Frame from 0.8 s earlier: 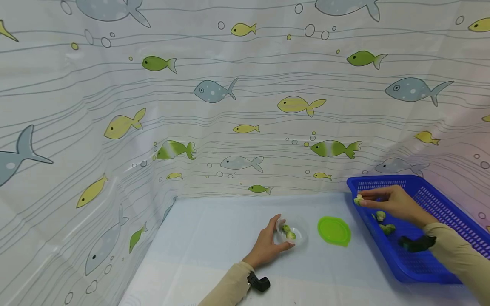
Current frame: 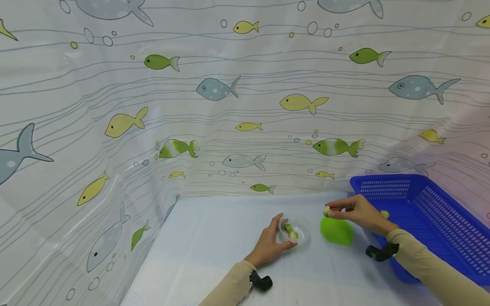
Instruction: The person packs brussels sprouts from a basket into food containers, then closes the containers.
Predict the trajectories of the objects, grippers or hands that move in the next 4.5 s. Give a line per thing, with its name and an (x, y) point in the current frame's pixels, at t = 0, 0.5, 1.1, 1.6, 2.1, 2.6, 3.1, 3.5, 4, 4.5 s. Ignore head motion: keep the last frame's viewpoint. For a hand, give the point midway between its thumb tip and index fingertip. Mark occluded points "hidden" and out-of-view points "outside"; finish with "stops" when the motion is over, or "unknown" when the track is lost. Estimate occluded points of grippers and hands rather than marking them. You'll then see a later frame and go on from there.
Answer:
brussels sprout: (327, 212) (314, 216) (302, 223) (297, 225) (296, 226) stops
right hand: (325, 211) (310, 215) (297, 223) (292, 225) (291, 226) stops

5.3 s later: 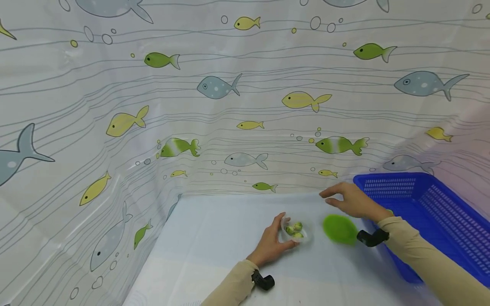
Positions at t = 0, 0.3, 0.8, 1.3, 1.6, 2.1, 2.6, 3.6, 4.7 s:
brussels sprout: (399, 227) (399, 227) (399, 227) (399, 227) (399, 227) (400, 227) (400, 227) (403, 228) (386, 207)
right hand: (320, 201) (349, 197) (382, 209) (394, 225) (397, 229) (396, 229) (396, 228) (401, 231) (385, 211)

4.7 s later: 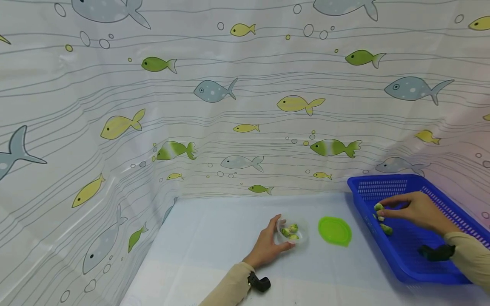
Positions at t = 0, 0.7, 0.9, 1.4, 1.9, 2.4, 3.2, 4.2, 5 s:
brussels sprout: (378, 207) (349, 205) (341, 207) (321, 212) (304, 225) (300, 227) (300, 233) stops
right hand: (378, 212) (349, 208) (340, 211) (319, 214) (300, 227) (297, 229) (297, 234) (295, 234) (334, 211)

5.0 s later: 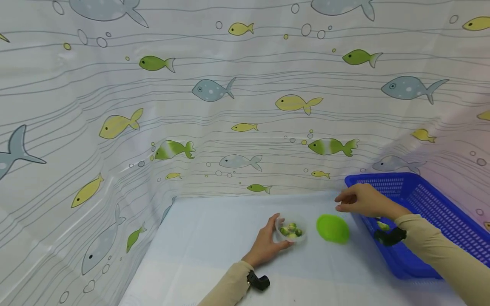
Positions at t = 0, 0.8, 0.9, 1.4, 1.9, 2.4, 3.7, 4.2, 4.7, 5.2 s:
brussels sprout: (384, 227) (384, 227) (384, 227) (384, 227) (384, 227) (384, 227) (384, 226) (386, 218) (384, 210) (364, 205)
right hand: (332, 209) (379, 218) (380, 221) (381, 227) (379, 228) (381, 228) (382, 229) (383, 221) (381, 211) (361, 205)

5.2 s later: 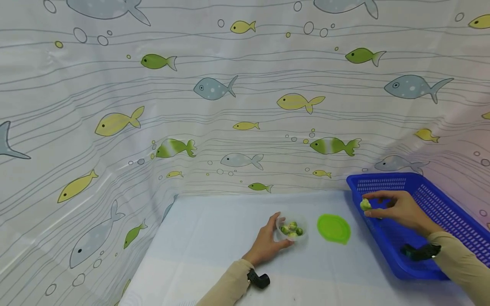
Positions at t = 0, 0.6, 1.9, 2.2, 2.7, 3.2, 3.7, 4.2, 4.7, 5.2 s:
brussels sprout: (365, 205) (335, 213) (299, 224) (296, 224) (295, 226) (294, 227) (296, 229) stops
right hand: (363, 205) (331, 214) (295, 225) (293, 225) (290, 228) (294, 234) (294, 232) (293, 231) (293, 230) (299, 224)

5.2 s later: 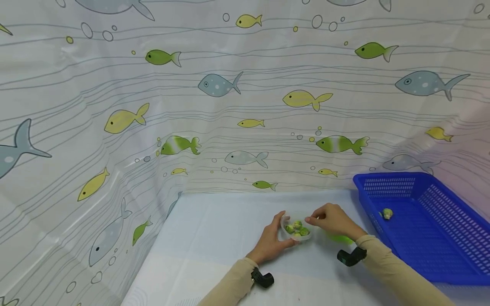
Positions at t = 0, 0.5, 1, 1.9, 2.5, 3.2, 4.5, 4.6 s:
right hand: (304, 223) (344, 201) (379, 206) (386, 224) (383, 225) (383, 226) stops

